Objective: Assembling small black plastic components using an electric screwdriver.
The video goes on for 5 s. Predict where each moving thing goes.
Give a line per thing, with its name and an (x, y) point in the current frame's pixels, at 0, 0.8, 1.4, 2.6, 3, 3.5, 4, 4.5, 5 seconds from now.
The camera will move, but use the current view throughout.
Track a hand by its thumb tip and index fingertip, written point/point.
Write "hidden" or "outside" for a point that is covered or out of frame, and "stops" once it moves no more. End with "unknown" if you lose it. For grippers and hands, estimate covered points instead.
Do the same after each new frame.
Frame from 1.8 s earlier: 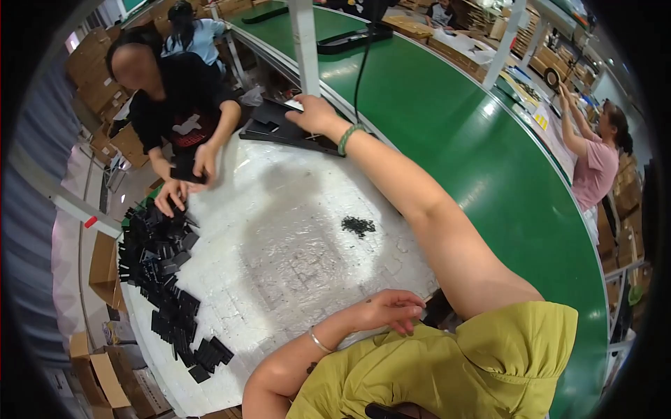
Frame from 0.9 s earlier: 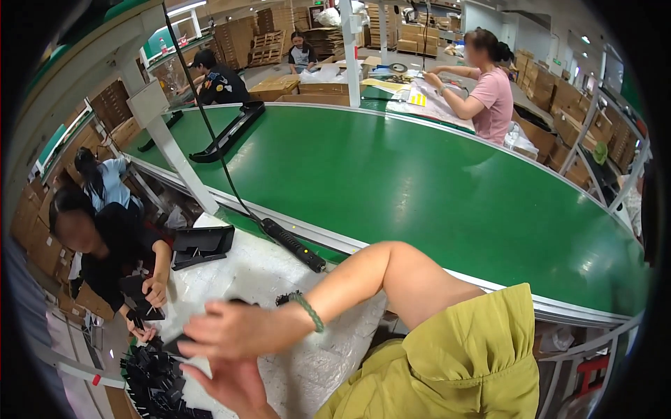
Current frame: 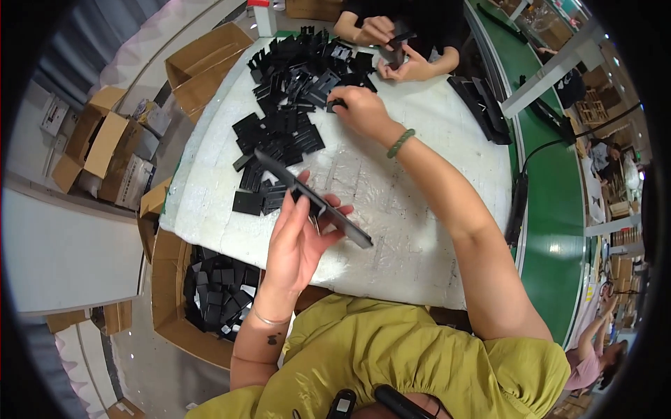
long black plastic panel: (312, 197) (392, 172) (397, 151) (408, 156) (404, 160) (407, 157) (407, 150) (409, 150) (404, 155)
small black plastic slider: (335, 105) (405, 179) (410, 160) (427, 154) (423, 157) (424, 153) (425, 157) (427, 157) (421, 158)
left hand: (298, 198)/(305, 172) (379, 190)/(376, 149) (366, 162)/(338, 115) (405, 160)/(409, 154) (402, 161)/(409, 154) (403, 162)/(416, 151) (401, 175)/(403, 165) (410, 171)/(417, 162) (407, 178)/(425, 166)
right hand: (339, 103)/(336, 93) (426, 157)/(412, 153) (430, 162)/(429, 143) (431, 173)/(438, 150) (429, 174)/(433, 152) (433, 170)/(434, 149) (430, 176)/(436, 144) (427, 180)/(439, 141) (422, 183)/(435, 144)

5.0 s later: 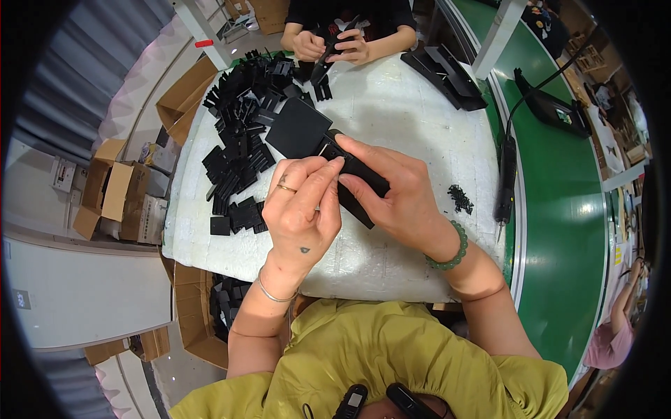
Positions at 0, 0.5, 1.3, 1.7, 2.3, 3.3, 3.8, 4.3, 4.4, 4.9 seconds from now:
long black plastic panel: (326, 154) (378, 239) (389, 257) stops
black electric screwdriver: (505, 179) (505, 179) (551, 206) (506, 164) (534, 212) (491, 227) (470, 231) (476, 235) stops
small black plastic cover plate: hidden hidden hidden hidden (276, 212) (252, 219) (362, 241) (381, 253) stops
left hand: (330, 177)/(340, 161) (360, 263)/(372, 218) (373, 270)/(395, 224) (382, 276)/(407, 231) (428, 229)/(429, 219) (262, 231)/(261, 197) (353, 239)/(365, 214) (376, 254)/(386, 236) stops
right hand: (349, 178)/(344, 136) (393, 229)/(378, 204) (546, 200)/(536, 194) (485, 157)/(491, 131) (540, 211)/(556, 154) (516, 217)/(540, 149) (518, 229)/(538, 172) (515, 229)/(533, 179) stops

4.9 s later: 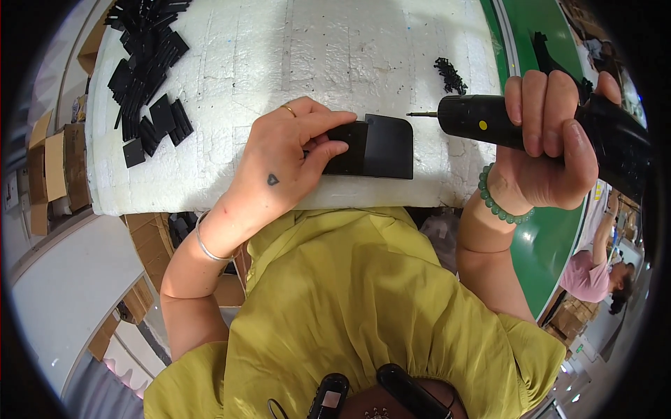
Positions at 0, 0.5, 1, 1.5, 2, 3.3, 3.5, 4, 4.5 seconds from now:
black electric screwdriver: (547, 128) (548, 134) (548, 182) (521, 187) (461, 192) (548, 64) (546, 60) (581, 109) (605, 187)
small black plastic cover plate: (346, 146) (349, 150) (346, 159) stops
left hand: (336, 147)/(351, 121) (335, 147)/(337, 82) (356, 169)/(348, 130) (363, 158)/(356, 125) (364, 153)/(357, 125) (384, 95)/(383, 69) (410, 77)/(408, 60) (434, 73)/(429, 68) (421, 58)/(430, 76)

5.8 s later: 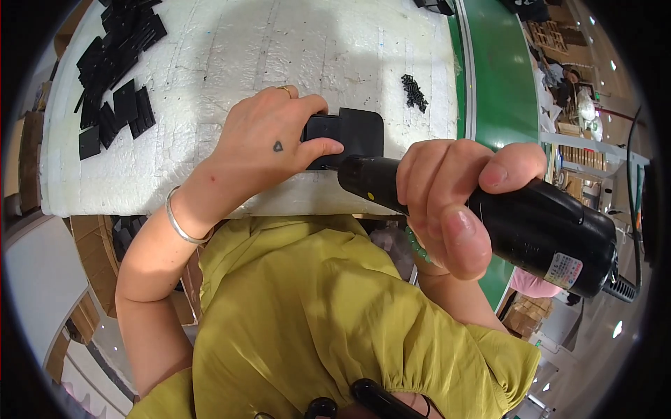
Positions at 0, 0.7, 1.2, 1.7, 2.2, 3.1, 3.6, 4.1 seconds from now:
long black plastic panel: (329, 140) (329, 140) (289, 56) (255, 134) (58, 128) (56, 156) stops
long black plastic panel: outside outside outside outside outside outside (335, 153) (329, 156)
black electric screwdriver: (482, 215) (470, 266) (408, 66) (356, 121) (491, 107) (526, 171) (508, 78) (546, 123)
left hand: (332, 147)/(316, 112) (334, 145)/(314, 112) (256, 54)/(269, 48) (93, 80)/(159, 41) (55, 178)/(56, 166) (309, 19)/outside (324, 178)/(344, 103) (407, 86)/(409, 77)
right hand: (447, 217)/(501, 171) (356, 244)/(421, 218) (364, 109)/(388, 43) (349, 215)/(352, 139) (473, 97)/(469, 42) (514, 155)/(536, 135) (496, 53)/(509, 50) (546, 103)/(558, 88)

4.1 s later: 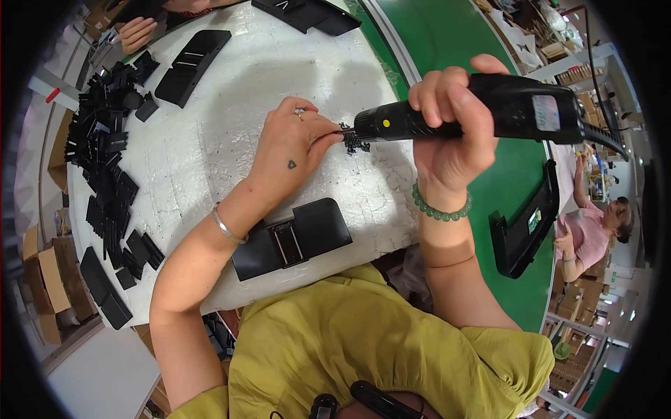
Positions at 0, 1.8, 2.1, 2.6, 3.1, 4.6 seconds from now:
black electric screwdriver: (472, 111) (390, 193) (427, 173) (453, 192) (448, 193) (330, 325)
small black plastic cover plate: (138, 248) (138, 248) (139, 247) (279, 238) (285, 238) (270, 243)
left hand: (337, 138)/(335, 128) (248, 206)/(234, 172) (147, 250)/(130, 227) (274, 233)/(276, 215) (282, 234)/(285, 213) (292, 245)/(284, 226)
right hand: (457, 89)/(470, 52) (456, 198)/(490, 124) (492, 168)/(516, 105) (529, 207)/(550, 163) (520, 200)/(540, 163) (270, 307)/(279, 288)

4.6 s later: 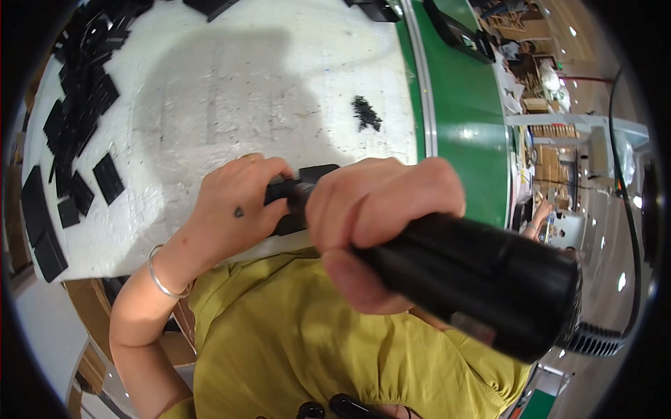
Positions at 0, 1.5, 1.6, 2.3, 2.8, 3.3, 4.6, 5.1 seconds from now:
long black plastic panel: (288, 204) (288, 204) (288, 204) (288, 204) (288, 204) (288, 204) (247, 157) (47, 232)
black electric screwdriver: (440, 260) (516, 171) (518, 176) (464, 232) (408, 279) (410, 291) (379, 143) (351, 142)
left hand: (285, 203)/(284, 179) (354, 134)/(356, 126) (358, 138)/(359, 133) (264, 168)/(267, 119) (272, 195)/(263, 163) (279, 189)/(268, 158) (149, 242)/(158, 183) (44, 271)/(47, 261)
right hand: (331, 250)/(377, 217) (535, 173)/(560, 144) (538, 179)/(564, 149) (465, 263)/(517, 208) (354, 293)/(411, 258) (325, 295)/(377, 266) (305, 231)/(309, 125) (339, 129)/(324, 80)

